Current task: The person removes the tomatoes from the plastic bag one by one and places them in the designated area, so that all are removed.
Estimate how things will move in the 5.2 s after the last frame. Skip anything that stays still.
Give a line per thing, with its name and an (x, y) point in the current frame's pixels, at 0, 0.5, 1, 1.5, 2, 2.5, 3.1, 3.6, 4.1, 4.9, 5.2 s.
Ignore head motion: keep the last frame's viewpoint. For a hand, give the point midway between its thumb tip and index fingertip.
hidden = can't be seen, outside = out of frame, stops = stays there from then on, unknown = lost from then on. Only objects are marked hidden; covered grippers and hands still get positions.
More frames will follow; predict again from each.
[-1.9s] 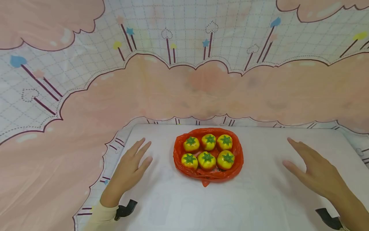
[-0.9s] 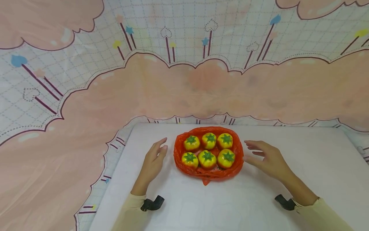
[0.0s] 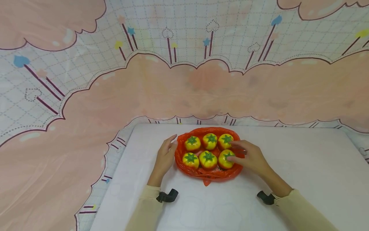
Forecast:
yellow-red tomato: (227, 160) (227, 160) (227, 160) (227, 161) (227, 161) (228, 160) (228, 159) (230, 157) (232, 156) (236, 156) (239, 155)
right hand: (224, 151) (221, 154) (220, 156) (219, 159) (220, 159) (220, 159) (221, 157) (222, 155) (225, 154) (229, 153) (231, 152)

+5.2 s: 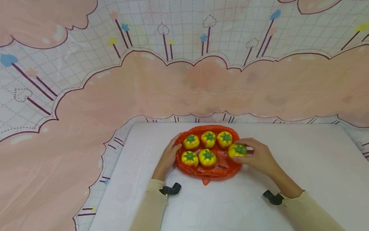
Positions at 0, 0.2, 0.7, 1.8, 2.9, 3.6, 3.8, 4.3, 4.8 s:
yellow-red tomato: (238, 153) (239, 151) (243, 148) (251, 143) (257, 141) (257, 141) (256, 141) stops
right hand: (229, 150) (232, 149) (236, 145) (244, 140) (250, 136) (251, 136) (249, 136) stops

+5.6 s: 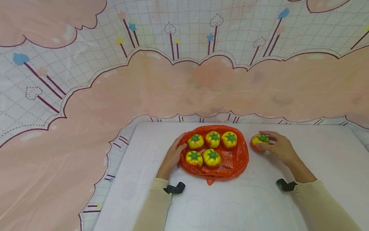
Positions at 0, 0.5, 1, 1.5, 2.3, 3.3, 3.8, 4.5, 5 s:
right hand: (253, 138) (255, 136) (256, 132) (253, 129) (241, 128) (228, 131) (226, 133) (223, 134) (221, 135)

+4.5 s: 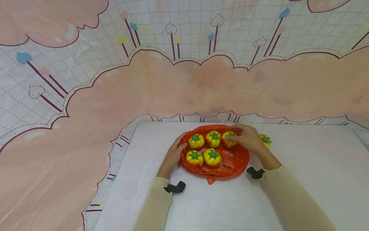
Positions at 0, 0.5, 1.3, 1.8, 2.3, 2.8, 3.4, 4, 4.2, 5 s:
yellow-red tomato: (229, 140) (229, 140) (230, 139) (230, 139) (231, 139) (232, 139) (235, 139) (238, 140) (239, 140) (243, 139)
right hand: (223, 133) (222, 135) (223, 135) (223, 135) (224, 135) (225, 135) (228, 136) (231, 137) (231, 137) (236, 136)

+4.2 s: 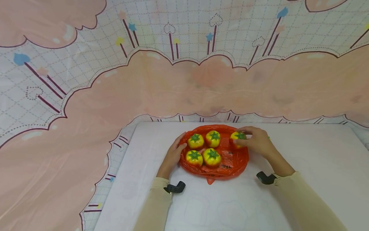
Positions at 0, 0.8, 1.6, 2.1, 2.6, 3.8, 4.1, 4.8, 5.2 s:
yellow-red tomato: (238, 140) (243, 139) (250, 137) (256, 137) (262, 136) (279, 135) (281, 137) (281, 142) (281, 143)
right hand: (231, 137) (236, 136) (243, 133) (249, 132) (256, 130) (275, 128) (276, 130) (277, 134) (275, 136)

